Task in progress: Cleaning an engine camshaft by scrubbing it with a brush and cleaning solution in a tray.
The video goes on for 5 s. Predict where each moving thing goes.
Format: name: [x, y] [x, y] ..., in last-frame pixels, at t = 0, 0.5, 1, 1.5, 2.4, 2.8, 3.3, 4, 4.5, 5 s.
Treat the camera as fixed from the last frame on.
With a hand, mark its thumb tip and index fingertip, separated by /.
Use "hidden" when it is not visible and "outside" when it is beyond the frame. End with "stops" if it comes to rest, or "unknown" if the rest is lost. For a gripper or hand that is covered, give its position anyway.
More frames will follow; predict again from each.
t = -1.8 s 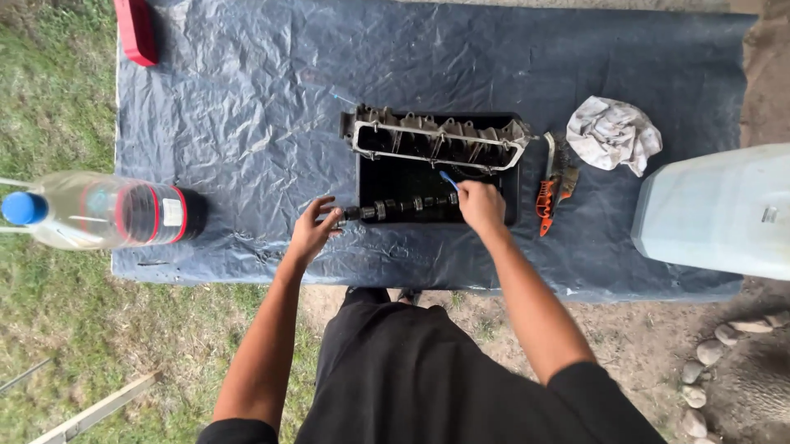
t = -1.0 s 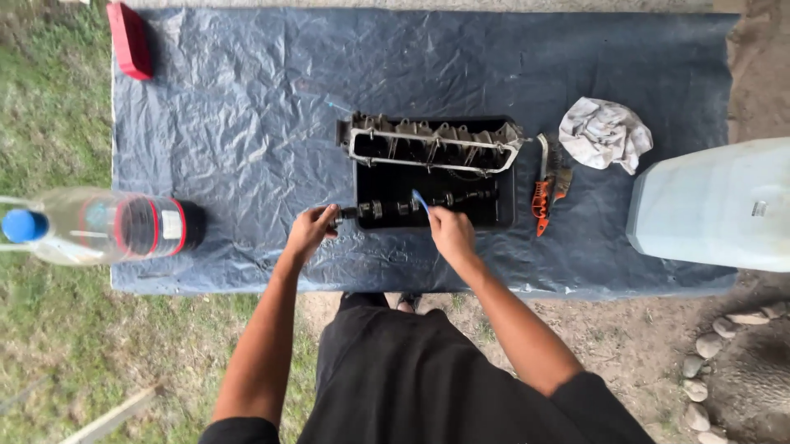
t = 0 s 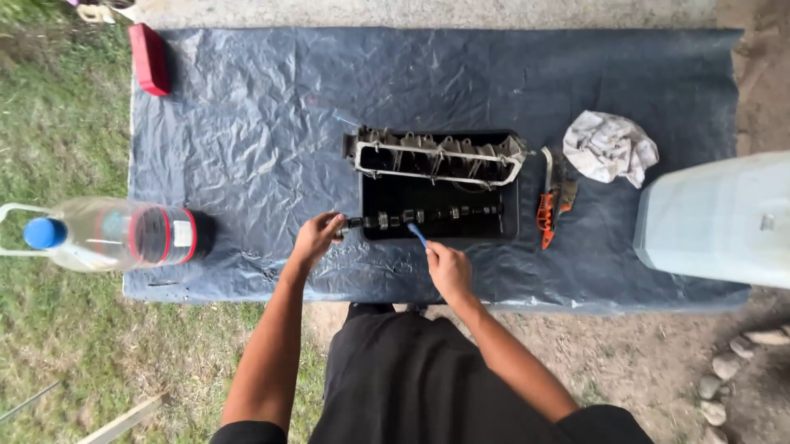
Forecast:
blue toothbrush: [420, 236] [438, 195] [422, 211] [408, 212] [418, 218] [423, 224] [410, 231] [402, 221] [407, 227] [442, 197]
left hand: [343, 211]/[339, 212] [348, 237]/[341, 214] [344, 221]/[336, 203] [344, 210]/[339, 206] [349, 236]/[340, 212] [343, 218]/[338, 232] [342, 221]/[338, 213] [342, 200]/[338, 228] [341, 212]/[336, 213] [351, 213]/[336, 205]
right hand: [430, 250]/[426, 244] [448, 204]/[444, 201] [430, 226]/[425, 221] [420, 229]/[417, 225] [424, 234]/[420, 232] [434, 236]/[430, 231] [422, 246]/[417, 241] [409, 242]/[405, 235] [416, 239]/[412, 237] [453, 206]/[450, 207]

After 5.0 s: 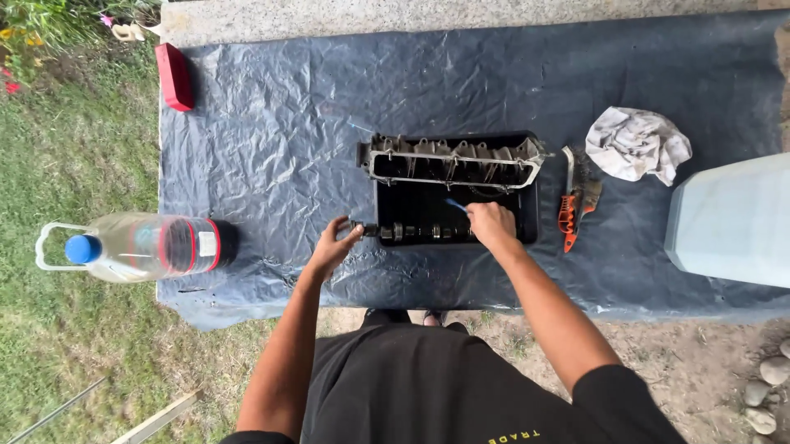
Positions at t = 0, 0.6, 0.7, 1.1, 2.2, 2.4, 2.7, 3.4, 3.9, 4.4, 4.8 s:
blue toothbrush: [458, 206] [417, 230] [416, 228] [415, 235] [420, 237] [418, 243] [420, 235] [417, 230] [413, 229] [408, 225] [408, 242]
left hand: [365, 226]/[351, 218] [361, 211]/[356, 220] [360, 210]/[356, 220] [360, 211]/[357, 220] [357, 223]/[351, 219] [356, 229]/[350, 219] [359, 239]/[353, 218] [361, 228]/[355, 228] [356, 221]/[355, 227] [361, 215]/[355, 230] [361, 245]/[355, 216]
right hand: [469, 215]/[466, 216] [428, 249]/[424, 242] [424, 249]/[420, 242] [428, 249]/[422, 242] [430, 250]/[425, 245] [428, 248]/[424, 243] [432, 245]/[426, 242] [426, 241]/[421, 238] [417, 254]/[413, 252] [414, 241]/[410, 243] [413, 256]/[410, 255]

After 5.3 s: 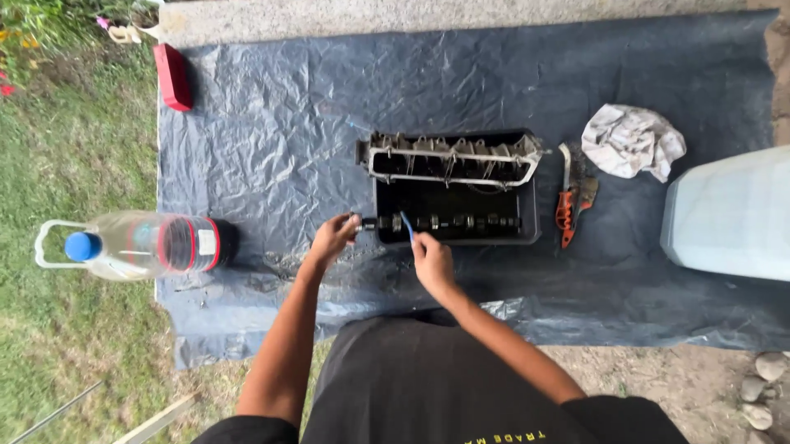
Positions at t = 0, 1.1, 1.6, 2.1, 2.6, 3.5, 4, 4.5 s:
dark metal camshaft: [436, 223] [434, 218] [434, 218] [434, 218] [433, 214] [433, 207] stops
blue toothbrush: [409, 227] [440, 258] [436, 239] [410, 230] [404, 240] [410, 218] [408, 205] [404, 209]
left hand: [360, 217]/[353, 217] [394, 284]/[390, 309] [394, 317]/[375, 303] [358, 233]/[332, 201] [353, 202]/[355, 235] [356, 208]/[352, 199] [355, 199]/[355, 202] [351, 206]/[345, 192]
right hand: [415, 245]/[411, 244] [452, 269]/[448, 265] [446, 254]/[442, 250] [423, 242]/[417, 234] [419, 246]/[414, 242] [429, 227]/[421, 225] [425, 218]/[417, 213] [420, 224]/[414, 217]

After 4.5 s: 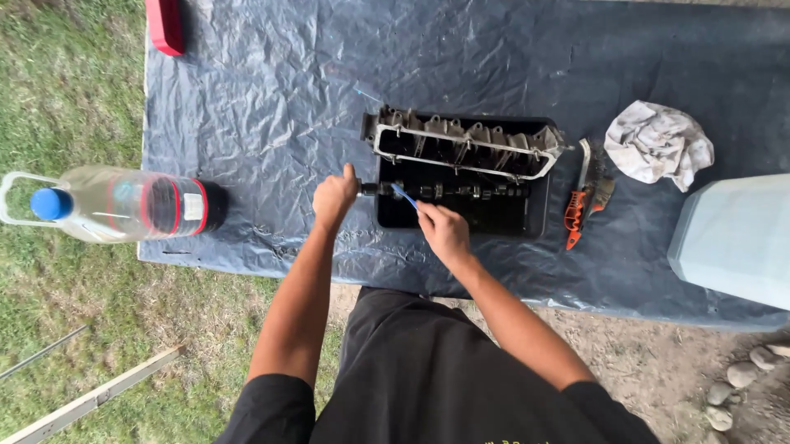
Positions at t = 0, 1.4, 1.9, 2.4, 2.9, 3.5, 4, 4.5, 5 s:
dark metal camshaft: [439, 191] [437, 210] stops
blue toothbrush: [407, 197] [413, 213] [408, 204] [414, 200] [408, 202] [408, 206] [412, 210] [455, 199] [411, 217]
left hand: [351, 185]/[346, 169] [355, 203]/[356, 182] [358, 184]/[358, 181] [361, 167]/[356, 184] [356, 187]/[357, 179] [366, 164]/[349, 196] [359, 157]/[356, 206] [356, 207]/[350, 189] [359, 194]/[358, 176]
right hand: [422, 215]/[417, 207] [420, 226]/[416, 224] [414, 213]/[410, 214] [417, 223]/[413, 221] [411, 221]/[409, 220] [410, 224]/[406, 224] [413, 225]/[409, 227] [470, 205]/[465, 205] [415, 231]/[411, 230]

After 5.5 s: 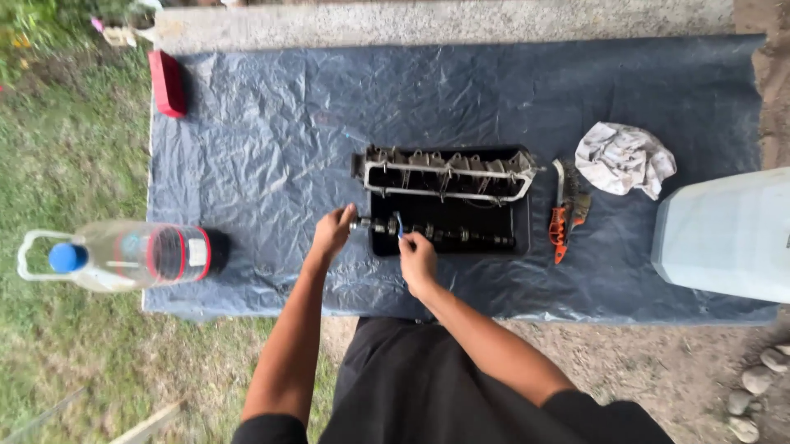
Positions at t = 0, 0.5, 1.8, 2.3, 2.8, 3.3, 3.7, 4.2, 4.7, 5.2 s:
dark metal camshaft: [431, 232] [430, 232] [428, 222] [431, 231] [430, 228] [430, 228] [426, 227] [426, 231] [414, 236] [411, 233]
blue toothbrush: [401, 227] [400, 231] [391, 244] [399, 229] [451, 217] [397, 223] [387, 218] stops
left hand: [356, 205]/[354, 221] [349, 215]/[352, 192] [347, 209]/[348, 206] [348, 211]/[347, 215] [352, 209]/[346, 204] [353, 202]/[354, 204] [351, 205]/[347, 220] [350, 208]/[345, 225] [348, 235]/[345, 213] [344, 242]/[346, 220]
right hand: [404, 241]/[401, 242] [404, 246]/[401, 249] [401, 261]/[397, 259] [404, 244]/[401, 246] [463, 224]/[460, 224] [410, 233]/[406, 231] [401, 227]/[404, 233] [396, 227]/[398, 237] [397, 228]/[401, 235] [402, 225]/[405, 232]

